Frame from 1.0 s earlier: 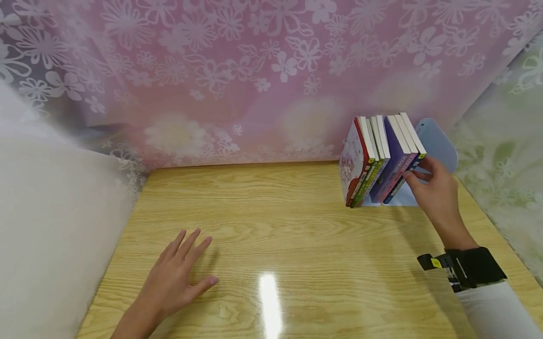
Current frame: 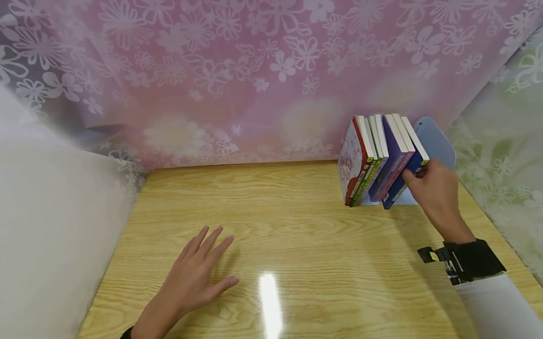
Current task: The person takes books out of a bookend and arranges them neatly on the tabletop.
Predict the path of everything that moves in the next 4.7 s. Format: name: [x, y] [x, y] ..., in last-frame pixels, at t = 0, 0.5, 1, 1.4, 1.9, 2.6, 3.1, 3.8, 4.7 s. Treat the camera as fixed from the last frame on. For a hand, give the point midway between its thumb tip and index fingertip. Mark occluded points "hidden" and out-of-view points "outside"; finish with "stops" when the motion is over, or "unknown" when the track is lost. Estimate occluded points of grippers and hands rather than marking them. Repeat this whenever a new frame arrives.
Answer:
blue Wimpy Kid book: [406, 175] [407, 177] [409, 185] [413, 190] [382, 200] [337, 198] [343, 189] [318, 174] [318, 185]
left hand: [238, 258] [247, 247] unknown
right hand: [416, 175] [422, 184] [422, 191] [426, 202] [398, 212] [350, 205] [343, 191] [409, 166] [414, 153]

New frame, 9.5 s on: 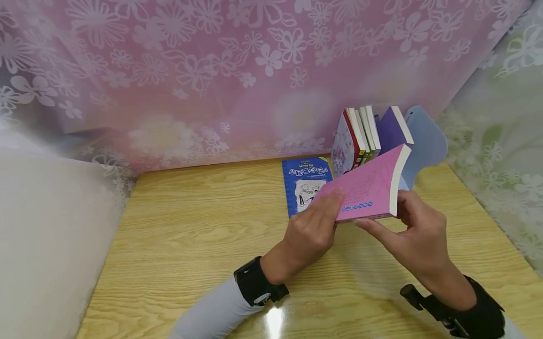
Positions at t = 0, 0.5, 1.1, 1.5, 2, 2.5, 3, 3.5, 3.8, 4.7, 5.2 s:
pink paperback book: [365, 190] [319, 150] [275, 158] [271, 171] [266, 182] [261, 187] [264, 189] stops
purple paperback book: [393, 133] [393, 133] [393, 133] [387, 148] [390, 148] [388, 148] [387, 147] [388, 144] [386, 144] [384, 145] [389, 148]
left hand: [344, 203] [304, 174] [270, 162] [264, 168] [259, 178] [254, 183] [257, 187] [256, 192] [255, 193] [254, 193] [259, 186]
right hand: [371, 207] [404, 171] [414, 147] [406, 144] [399, 149] [398, 158] [399, 159] [398, 157] [398, 156] [398, 156] [405, 161]

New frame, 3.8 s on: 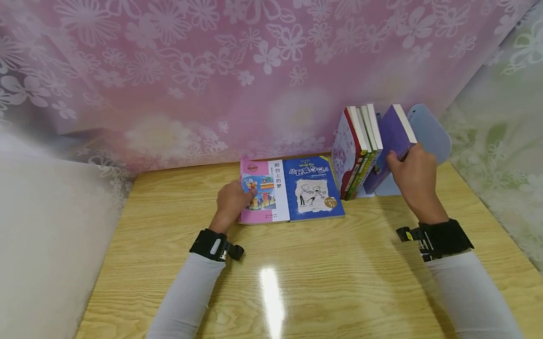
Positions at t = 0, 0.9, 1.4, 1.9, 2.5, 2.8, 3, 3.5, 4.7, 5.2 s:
purple paperback book: [390, 148] [389, 148] [394, 152] [402, 161] [406, 183] [396, 197] [379, 204] [342, 205] [312, 197] [310, 201]
left hand: [255, 194] [254, 194] [259, 187] [281, 180] [303, 188] [314, 200] [326, 214] [337, 229] [316, 217] [303, 211]
right hand: [400, 155] [401, 156] [408, 160] [416, 169] [431, 190] [429, 204] [416, 207] [374, 208] [326, 207] [318, 209]

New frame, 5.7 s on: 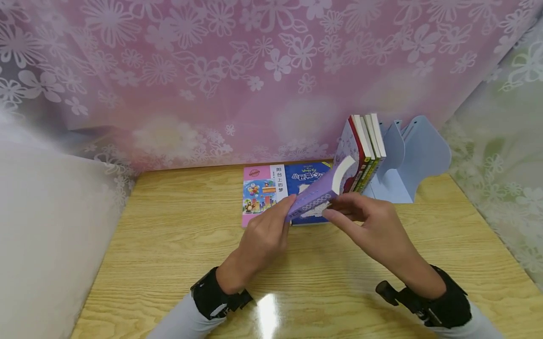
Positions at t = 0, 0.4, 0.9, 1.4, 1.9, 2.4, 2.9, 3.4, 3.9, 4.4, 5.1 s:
purple paperback book: [320, 194] [285, 180] [252, 177] [225, 180] [208, 189] [212, 194] [218, 195] stops
lavender book with red deer: [376, 165] [376, 165] [376, 165] [376, 165] [377, 162] [378, 161] [380, 160] [380, 160] [381, 166] [385, 173] [401, 191]
left hand: [295, 206] [270, 192] [240, 183] [216, 182] [201, 187] [206, 191] [211, 191] [212, 197] [211, 202] [211, 196] [254, 185]
right hand: [333, 210] [362, 190] [386, 168] [385, 161] [385, 157] [384, 155] [385, 164] [387, 166] [392, 172] [401, 185] [418, 205]

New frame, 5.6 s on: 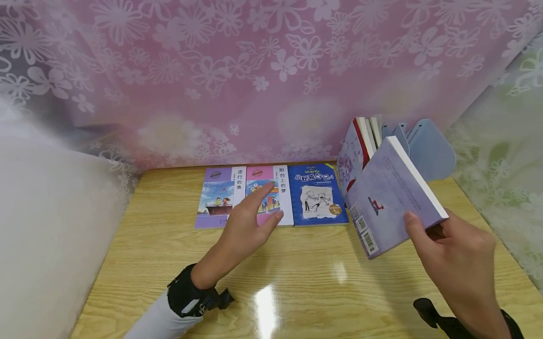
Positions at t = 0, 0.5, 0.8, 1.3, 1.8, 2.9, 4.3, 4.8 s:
lavender book with red deer: [393, 198] [357, 203] [337, 205] [325, 200] [325, 201] [277, 186] [172, 181] [165, 189]
green paperback book: [377, 134] [377, 134] [377, 134] [377, 134] [377, 134] [377, 134] [374, 164] [379, 160]
left hand: [282, 198] [313, 218] [326, 233] [324, 233] [308, 220] [264, 192] [165, 172] [159, 179]
right hand: [415, 212] [377, 212] [357, 213] [336, 215] [327, 221] [397, 168] [380, 161] [386, 169]

